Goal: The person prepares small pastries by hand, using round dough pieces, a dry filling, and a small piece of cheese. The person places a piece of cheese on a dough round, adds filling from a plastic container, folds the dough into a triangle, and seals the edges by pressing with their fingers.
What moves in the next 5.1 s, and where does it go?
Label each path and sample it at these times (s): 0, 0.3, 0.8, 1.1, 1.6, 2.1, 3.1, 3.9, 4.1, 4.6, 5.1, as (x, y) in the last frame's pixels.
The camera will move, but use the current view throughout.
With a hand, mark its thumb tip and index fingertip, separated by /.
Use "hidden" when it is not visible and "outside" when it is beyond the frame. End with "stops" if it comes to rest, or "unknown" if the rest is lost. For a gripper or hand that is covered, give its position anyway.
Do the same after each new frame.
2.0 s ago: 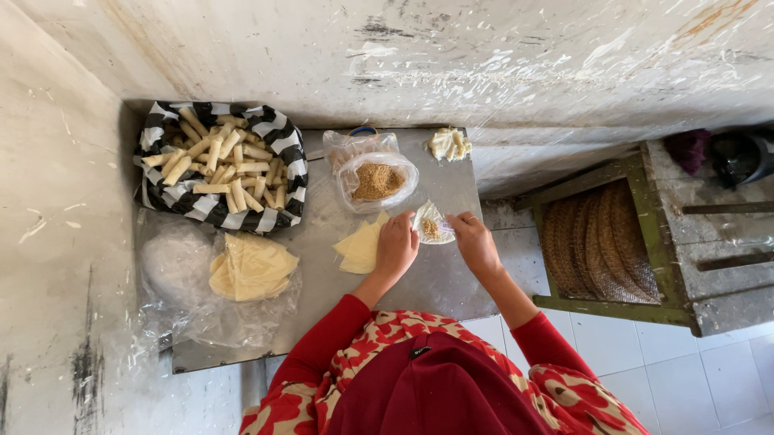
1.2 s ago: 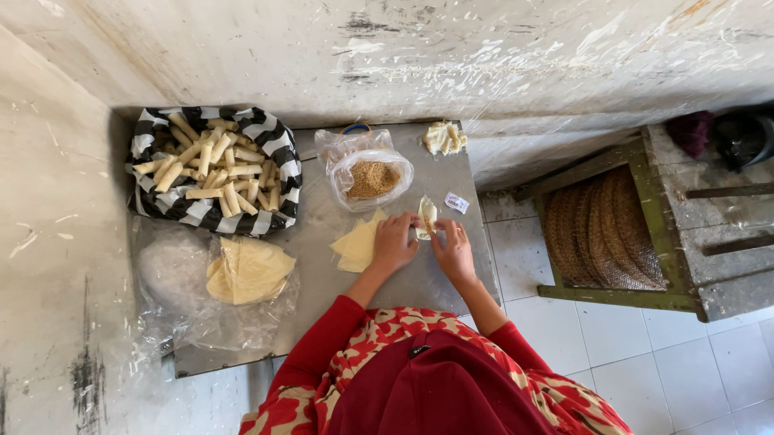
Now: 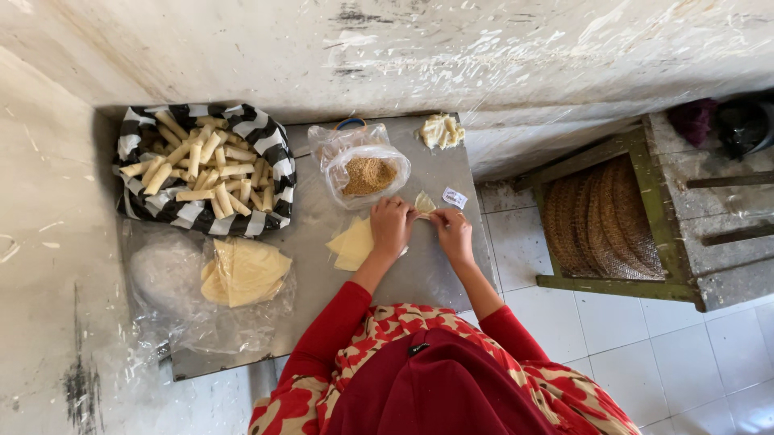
thin triangular pastry wrapper: (423, 210) (422, 209) (424, 207) (427, 206) (429, 207) (424, 195) (384, 223) (387, 214) (391, 222) (395, 229) (397, 232)
left hand: (417, 213)/(412, 211) (416, 214)/(413, 213) (417, 206)/(412, 204) (422, 208)/(417, 206) (420, 201)/(416, 193) (388, 235)/(382, 220) (380, 231)/(381, 223) (383, 224)/(383, 214) (390, 233)/(388, 223) (395, 242)/(394, 230) (393, 243)/(392, 229)
right hand: (432, 216)/(436, 211) (433, 216)/(435, 212) (433, 205)/(440, 200) (437, 211)/(436, 204) (439, 211)/(432, 201) (430, 209)/(428, 176) (454, 169)/(443, 147) (444, 200)/(432, 196) (431, 233)/(413, 231) (441, 232)/(407, 231) (433, 239)/(430, 205)

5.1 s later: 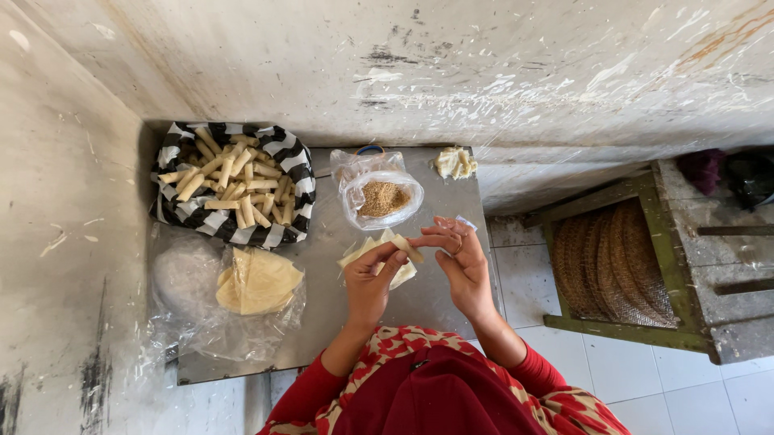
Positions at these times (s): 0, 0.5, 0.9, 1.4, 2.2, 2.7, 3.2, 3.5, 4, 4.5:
thin triangular pastry wrapper: (406, 248) (403, 246) (403, 247) (375, 229) (276, 171) stops
thin triangular pastry wrapper: hidden hidden hidden hidden (369, 258) (367, 253) (407, 252) (426, 223) (428, 235) (430, 234)
left hand: (402, 256)/(402, 244) (403, 255)/(397, 243) (402, 256)/(397, 243) (372, 239)/(369, 232) (345, 266)/(340, 258) (351, 277)/(344, 260) (386, 266)/(389, 262) (385, 261)/(384, 247) (418, 243)/(408, 230) (419, 242)/(409, 232)
right hand: (441, 254)/(440, 221) (444, 251)/(446, 224) (440, 252)/(445, 219) (440, 259)/(452, 229) (374, 289)/(367, 257) (380, 268)/(382, 240) (426, 245)/(427, 215) (443, 231)/(448, 206) (450, 241)/(441, 223) (466, 207)/(455, 178)

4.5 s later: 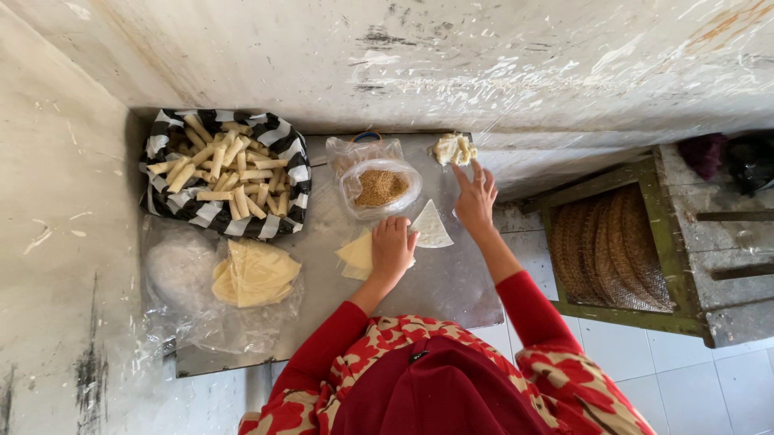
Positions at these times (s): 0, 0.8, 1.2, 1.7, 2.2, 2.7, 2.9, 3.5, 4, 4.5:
right hand: (466, 199)/(455, 170) (462, 202)/(449, 184) (455, 228)/(433, 207) (449, 238)/(438, 213) (424, 240)/(423, 216) (451, 188)/(457, 165) (449, 174)/(460, 148) (464, 220)/(437, 201) (457, 235)/(437, 211) (460, 229)/(433, 203)

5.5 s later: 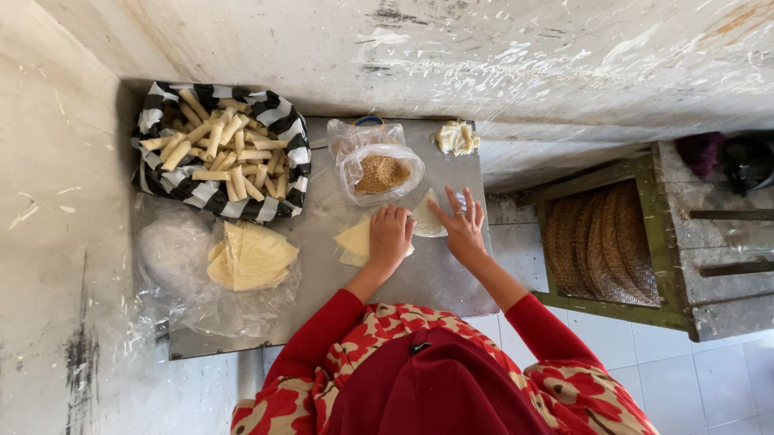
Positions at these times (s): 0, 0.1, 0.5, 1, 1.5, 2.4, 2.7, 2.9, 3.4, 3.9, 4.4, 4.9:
small white printed card scoop: (462, 201) (462, 201) (462, 201) (462, 201) (462, 201) (425, 188) (408, 175) (406, 174) (401, 171) (415, 184) (440, 222) (447, 229)
right hand: (460, 228)/(431, 204) (459, 231)/(430, 209) (449, 243)/(433, 215) (472, 254)/(437, 236) (460, 224)/(434, 219) (438, 189)/(437, 186) (416, 174)/(416, 169) (411, 172)/(411, 168) (408, 169)/(407, 165) (423, 186)/(422, 182) (448, 225)/(449, 220) (457, 231)/(456, 228)

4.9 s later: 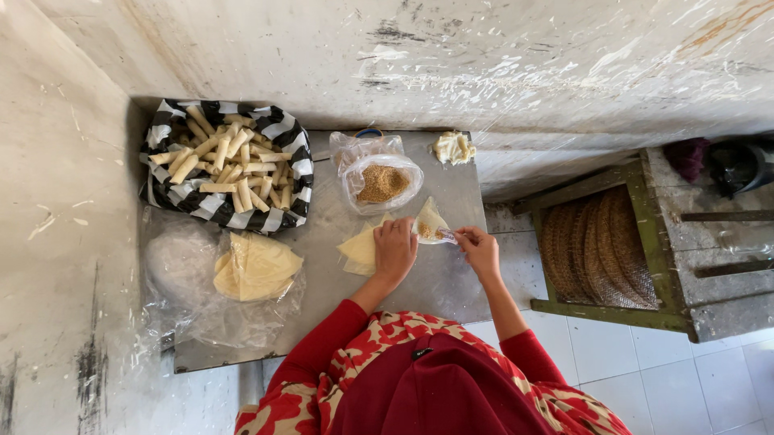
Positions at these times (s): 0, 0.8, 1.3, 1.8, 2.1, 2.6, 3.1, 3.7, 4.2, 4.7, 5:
thin triangular pastry wrapper: (431, 224) (425, 232) (432, 221) (428, 220) (427, 219) (425, 214) (426, 215) (427, 214) (426, 214) (428, 197) (436, 198)
small white printed card scoop: (446, 234) (393, 173) (396, 180) stops
left hand: (417, 237)/(413, 222) (418, 233)/(420, 225) (422, 236)/(422, 227) (413, 243)/(420, 232) (415, 235)/(419, 232) (416, 223)/(415, 217) (417, 222)/(415, 222) (417, 221)/(417, 219) (417, 214)/(411, 205) (410, 222)/(405, 206) (368, 239)/(361, 225)
right hand: (457, 236)/(455, 233) (398, 177)/(404, 172) (439, 238)/(452, 232) (427, 242)/(441, 216) (423, 246)/(435, 215) (420, 229)/(432, 207) (427, 233)/(434, 225) (427, 228)/(432, 220) (430, 217)/(432, 211) (443, 201)/(439, 175) (434, 204)/(435, 181)

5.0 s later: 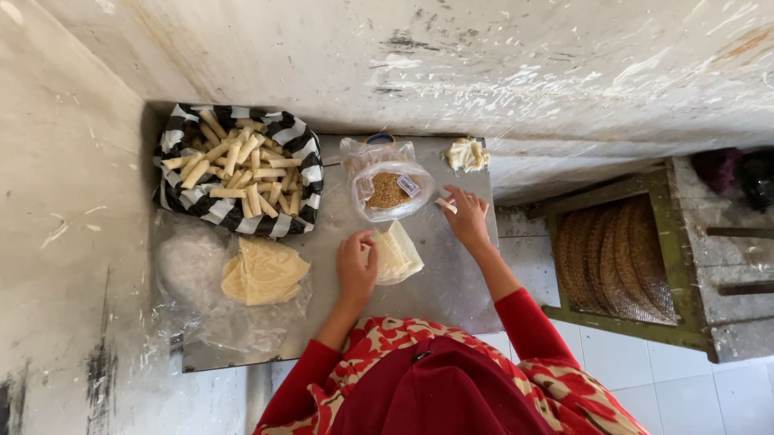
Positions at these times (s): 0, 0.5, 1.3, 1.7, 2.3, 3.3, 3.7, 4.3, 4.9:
thin triangular pastry wrapper: (446, 205) (398, 215) hidden hidden hidden hidden hidden hidden hidden
thin triangular pastry wrapper: hidden (379, 253) (371, 259) (424, 268) (461, 241) (442, 252) (429, 249) (433, 239) (431, 238)
left hand: (376, 247)/(370, 233) (359, 261)/(349, 249) (342, 271)/(339, 260) (408, 289)/(401, 284) (439, 246)/(431, 235) (418, 260)/(434, 242) (414, 254)/(403, 248) (420, 253)/(417, 246) (417, 252)/(415, 246)
right hand: (444, 211)/(446, 188) (390, 207)/(391, 194) (389, 251)/(382, 241) (443, 269)/(430, 243) (480, 238)/(480, 224) (457, 257)/(453, 240) (446, 250)/(444, 248) (445, 231)/(451, 220) (476, 182)/(451, 153)

